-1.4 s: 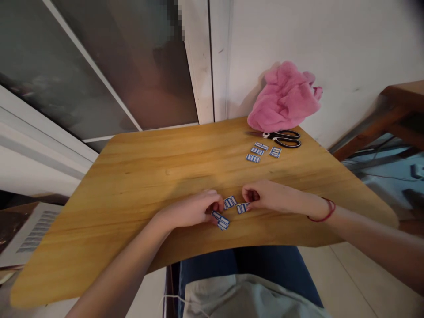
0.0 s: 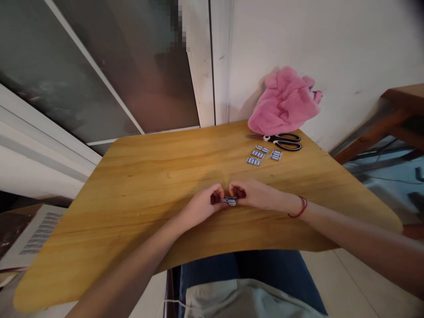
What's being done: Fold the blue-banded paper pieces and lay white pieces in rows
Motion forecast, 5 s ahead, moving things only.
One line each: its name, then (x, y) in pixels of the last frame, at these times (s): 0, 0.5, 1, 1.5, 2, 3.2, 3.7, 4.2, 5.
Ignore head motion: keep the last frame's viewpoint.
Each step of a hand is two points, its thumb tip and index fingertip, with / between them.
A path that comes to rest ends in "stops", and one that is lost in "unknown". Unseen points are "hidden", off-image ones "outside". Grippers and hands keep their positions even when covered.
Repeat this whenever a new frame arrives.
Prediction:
bunch of blue-banded paper pieces: (229, 201) (222, 192) (222, 191) (233, 169) (271, 166) (270, 166) (270, 165) (270, 165) (260, 166)
left hand: (228, 205)/(222, 201) (223, 197)/(220, 193) (221, 192)/(220, 192) (219, 183)/(214, 181) (218, 184)/(215, 180) (219, 185)/(217, 183) stops
right hand: (234, 202)/(235, 199) (228, 195)/(225, 191) (229, 191)/(226, 191) (240, 168)/(239, 167) (274, 166)/(274, 164) (274, 171)/(278, 165) (265, 165)/(260, 149) (265, 144)/(253, 144) (258, 152)/(243, 155)

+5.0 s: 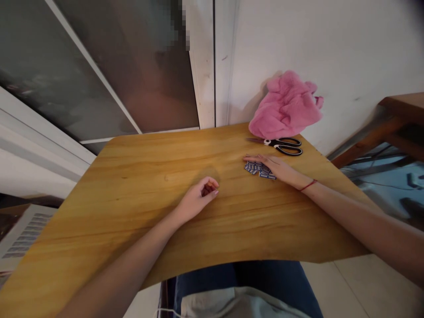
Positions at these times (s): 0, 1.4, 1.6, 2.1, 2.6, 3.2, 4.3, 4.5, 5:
bunch of blue-banded paper pieces: (260, 170) (223, 201) stops
left hand: (218, 190)/(218, 188) (214, 184)/(214, 181) (211, 184)/(210, 181) (212, 177)/(216, 176) (210, 178)/(211, 177) (205, 179)/(205, 179) (209, 177)/(211, 176) unknown
right hand: (259, 156)/(244, 159) (229, 178)/(216, 172) (228, 176)/(217, 170) (230, 173)/(220, 168) (231, 168)/(221, 164) (237, 169)/(227, 165) (234, 174)/(228, 169) (237, 175)/(233, 170) (230, 179)/(227, 173)

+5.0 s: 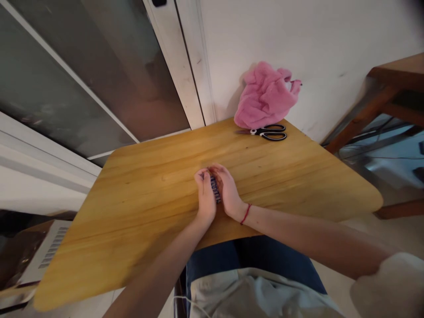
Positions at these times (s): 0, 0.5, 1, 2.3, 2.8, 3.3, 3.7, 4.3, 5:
bunch of blue-banded paper pieces: (215, 190) (212, 189) (213, 188) (212, 193) (211, 198) (210, 200) (211, 199) (209, 168) (205, 161)
left hand: (202, 173)/(205, 173) (196, 173)/(198, 173) (200, 171)/(201, 172) (214, 199)/(213, 185) (213, 203)/(213, 190) (214, 205)/(211, 196) (215, 206)/(214, 200) (213, 165)/(210, 162) (207, 162)/(207, 158)
right hand: (218, 170)/(216, 166) (219, 167)/(218, 163) (218, 167)/(217, 162) (230, 160)/(229, 157) (228, 161)/(228, 158) (226, 162)/(227, 158) (225, 164)/(226, 159) (211, 156)/(207, 161) (208, 161)/(207, 145)

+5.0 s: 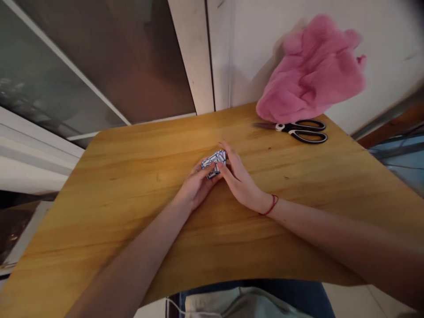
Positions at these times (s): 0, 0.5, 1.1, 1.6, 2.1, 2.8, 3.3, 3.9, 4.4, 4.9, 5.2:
bunch of blue-banded paper pieces: (215, 163) (211, 166) (208, 169) (207, 168) (210, 170) (212, 167) (215, 164) (212, 167) (212, 167) (222, 158) (222, 160)
left hand: (217, 164)/(217, 157) (216, 164)/(218, 158) (213, 164)/(217, 156) (216, 164)/(213, 153) (218, 171)/(214, 166) (215, 163)/(217, 160) unknown
right hand: (220, 163)/(219, 140) (221, 164)/(214, 145) (211, 175)/(208, 148) (222, 166)/(218, 143) (211, 172)/(207, 163) (210, 177)/(210, 165) (212, 169)/(216, 168) (212, 168)/(217, 170) (211, 173)/(216, 176) (217, 161)/(222, 167) (218, 161)/(221, 170)

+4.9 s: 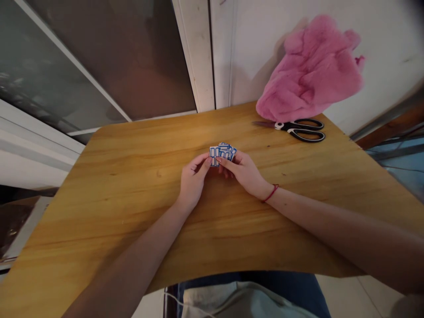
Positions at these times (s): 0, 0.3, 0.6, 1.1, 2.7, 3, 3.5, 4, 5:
bunch of blue-banded paper pieces: (222, 155) (221, 157) (221, 156) (220, 155) (217, 164) (212, 168) (207, 165) (206, 166) (205, 168)
left hand: (212, 159)/(216, 154) (213, 160)/(214, 158) (214, 160)/(214, 160) (211, 158)/(212, 155) (213, 158)/(217, 152) (214, 158)/(225, 160) (211, 157)/(216, 157) (201, 154)/(207, 153) (209, 157)/(213, 153)
right hand: (216, 157)/(221, 163) (218, 157)/(221, 166) (220, 152)/(222, 163) (223, 150)/(223, 161) (212, 164)/(218, 174) (207, 173)/(218, 178) (212, 165)/(217, 180) stops

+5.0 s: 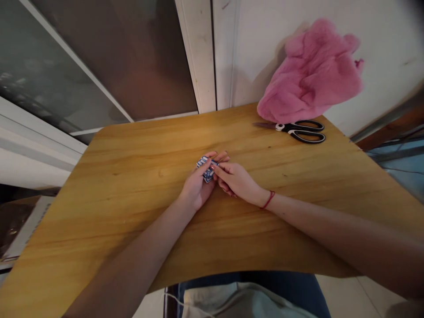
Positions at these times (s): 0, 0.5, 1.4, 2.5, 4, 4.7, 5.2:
left hand: (211, 157)/(215, 153) (202, 154)/(206, 154) (196, 154)/(200, 154) (198, 155)/(198, 151) (196, 158)/(198, 149) (200, 153)/(209, 149) (201, 155)/(206, 149)

